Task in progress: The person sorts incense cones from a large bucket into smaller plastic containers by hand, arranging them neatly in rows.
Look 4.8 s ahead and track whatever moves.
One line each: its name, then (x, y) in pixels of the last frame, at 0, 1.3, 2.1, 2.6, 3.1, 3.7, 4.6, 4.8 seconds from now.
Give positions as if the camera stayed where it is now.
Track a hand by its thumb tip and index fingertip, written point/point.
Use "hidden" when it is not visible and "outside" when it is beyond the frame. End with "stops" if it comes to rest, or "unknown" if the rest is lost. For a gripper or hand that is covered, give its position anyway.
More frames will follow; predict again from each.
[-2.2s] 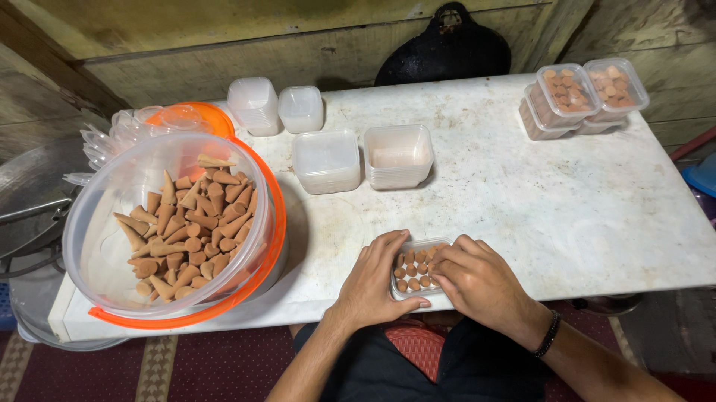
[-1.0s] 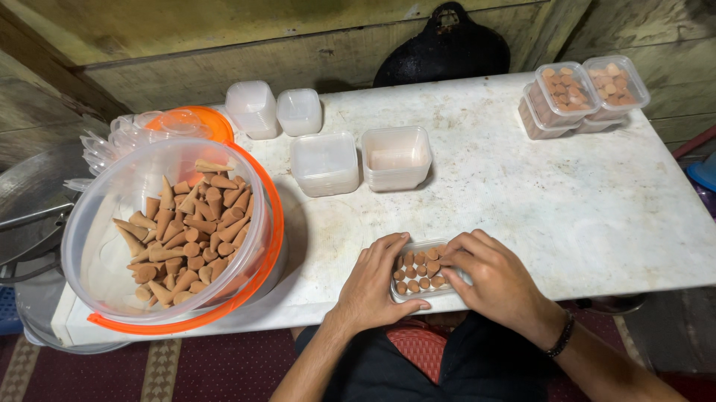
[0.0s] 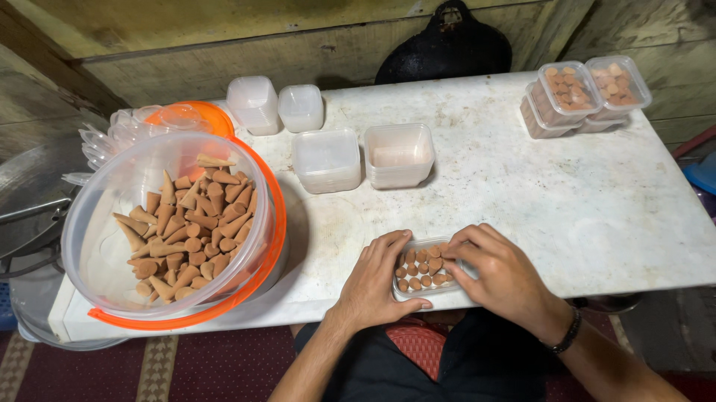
brown incense cone: hidden hidden hidden (367, 257) (445, 274) (434, 282) stops
left hand: (432, 307)/(410, 234) (155, 213)/(169, 203) (166, 218)/(154, 202) (340, 273)/(342, 283) (430, 269)/(422, 266) (401, 265)/(402, 262) (431, 289)/(431, 284) (431, 290)/(430, 283)
right hand: (445, 268)/(446, 253) (184, 187)/(162, 191) (179, 169)/(162, 168) (400, 250)/(389, 254) (458, 284)/(453, 271) (441, 289)/(437, 287) (464, 285)/(435, 281) (469, 283)/(438, 280)

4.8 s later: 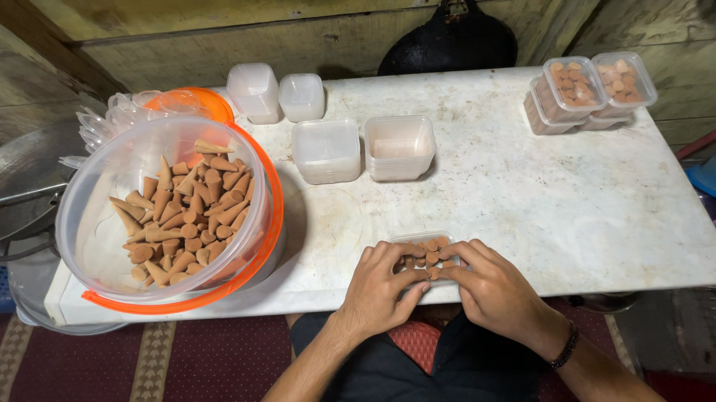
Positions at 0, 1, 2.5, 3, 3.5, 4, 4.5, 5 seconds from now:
left hand: (428, 281)/(428, 274) (439, 288)/(437, 271) (402, 272)/(402, 257) (165, 238)/(167, 226) (122, 184)/(125, 172) (176, 170)/(167, 162) (166, 161)/(173, 162) (214, 217)/(209, 211)
right hand: (467, 276)/(436, 272) (476, 270)/(448, 267) (492, 257)/(463, 256) (337, 216)/(311, 228) (205, 141)/(159, 142) (213, 144)/(166, 146) (215, 145)/(168, 148) (291, 209)/(280, 196)

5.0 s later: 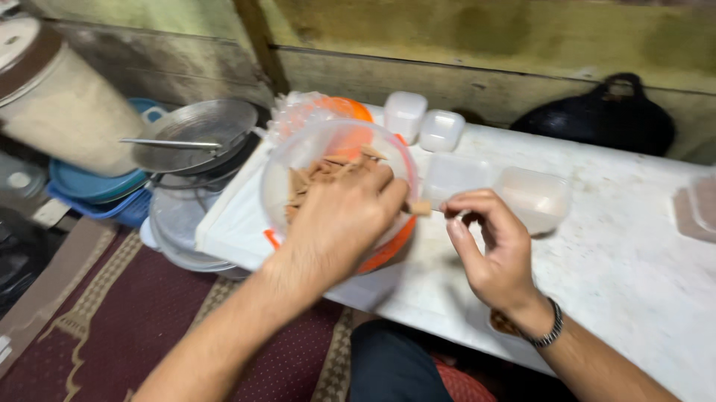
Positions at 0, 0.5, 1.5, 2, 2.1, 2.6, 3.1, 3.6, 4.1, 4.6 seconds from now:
light tan incense cone: (417, 208) (588, 316) (553, 324) (548, 325) (548, 325) (547, 325) (547, 325) (547, 326) (547, 326) (553, 327)
left hand: (390, 204)/(389, 198) (567, 315)/(560, 307) (537, 330)/(536, 320) (536, 330)/(536, 319) (536, 330)/(536, 319) (537, 331)/(537, 319) (536, 331)/(536, 320) (536, 331)/(531, 324) (538, 333)/(536, 322) (538, 332)/(538, 321)
right hand: (452, 218)/(447, 205) (603, 327)/(608, 320) (562, 334)/(561, 328) (554, 335)/(553, 330) (553, 335)/(553, 330) (551, 336)/(551, 332) (552, 337)/(552, 336) (554, 334)/(554, 339) (555, 333)/(558, 342) (567, 333)/(564, 341)

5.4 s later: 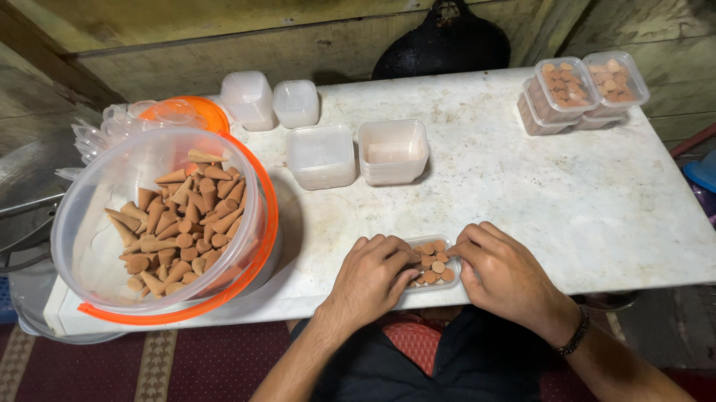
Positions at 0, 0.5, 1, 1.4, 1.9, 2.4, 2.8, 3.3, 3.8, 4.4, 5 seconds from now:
brown incense cone: hidden hidden hidden hidden hidden hidden (194, 238) (413, 285) (424, 252) (415, 253) (417, 253)
left hand: (414, 270)/(414, 263) (277, 290)/(273, 273) (107, 197)/(110, 188) (121, 197)/(122, 186) (149, 207)/(154, 204) (147, 210)/(137, 196) (209, 247)/(192, 234) (410, 289)/(403, 277) (409, 306)/(387, 230) (408, 296)/(391, 228) (409, 294)/(392, 228)
right hand: (465, 260)/(457, 260) (340, 229)/(318, 227) (176, 167)/(157, 167) (185, 179)/(171, 182) (189, 187)/(177, 186) (178, 167)/(154, 171) (252, 236)/(229, 225) (416, 290)/(410, 289) (437, 252)/(430, 246) (422, 257)/(422, 257) (422, 260)/(431, 266)

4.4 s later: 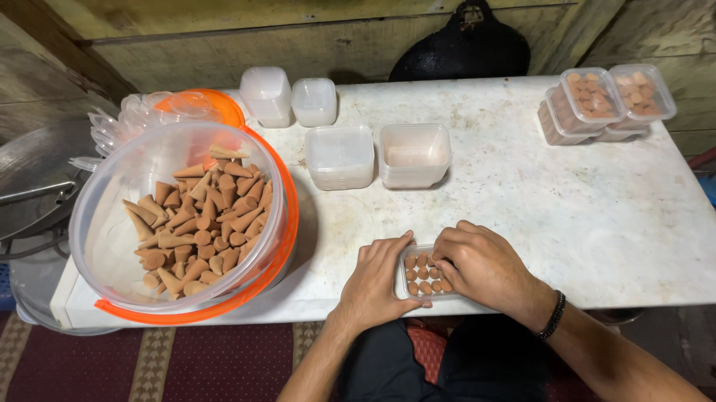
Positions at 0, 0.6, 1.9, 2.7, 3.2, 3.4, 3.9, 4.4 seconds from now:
left hand: (427, 304)/(412, 234) (427, 302)/(413, 234) (245, 309)/(238, 271) (159, 199)/(160, 190) (152, 220)/(168, 205) (150, 223)/(167, 195) (167, 231)/(175, 192) (165, 226)/(168, 197)
right hand: (441, 265)/(441, 265) (441, 268)/(449, 274) (315, 203)/(291, 208) (213, 168)/(186, 173) (213, 174)/(190, 181) stops

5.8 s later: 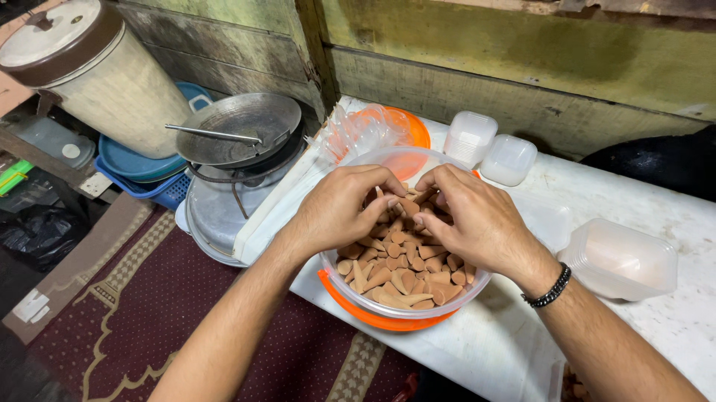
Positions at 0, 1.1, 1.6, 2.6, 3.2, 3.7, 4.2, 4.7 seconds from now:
reddish-brown incense cone: (407, 207) (642, 388) outside outside outside outside outside outside
left hand: (394, 197)/(399, 196) outside/(598, 386) outside/(592, 347) outside/(591, 348) outside/(594, 350) outside/(598, 353) outside/(602, 358) outside/(602, 357)
right hand: (426, 222)/(422, 194) outside/(643, 375) outside/(619, 396) outside outside outside outside/(614, 400) outside/(629, 400)

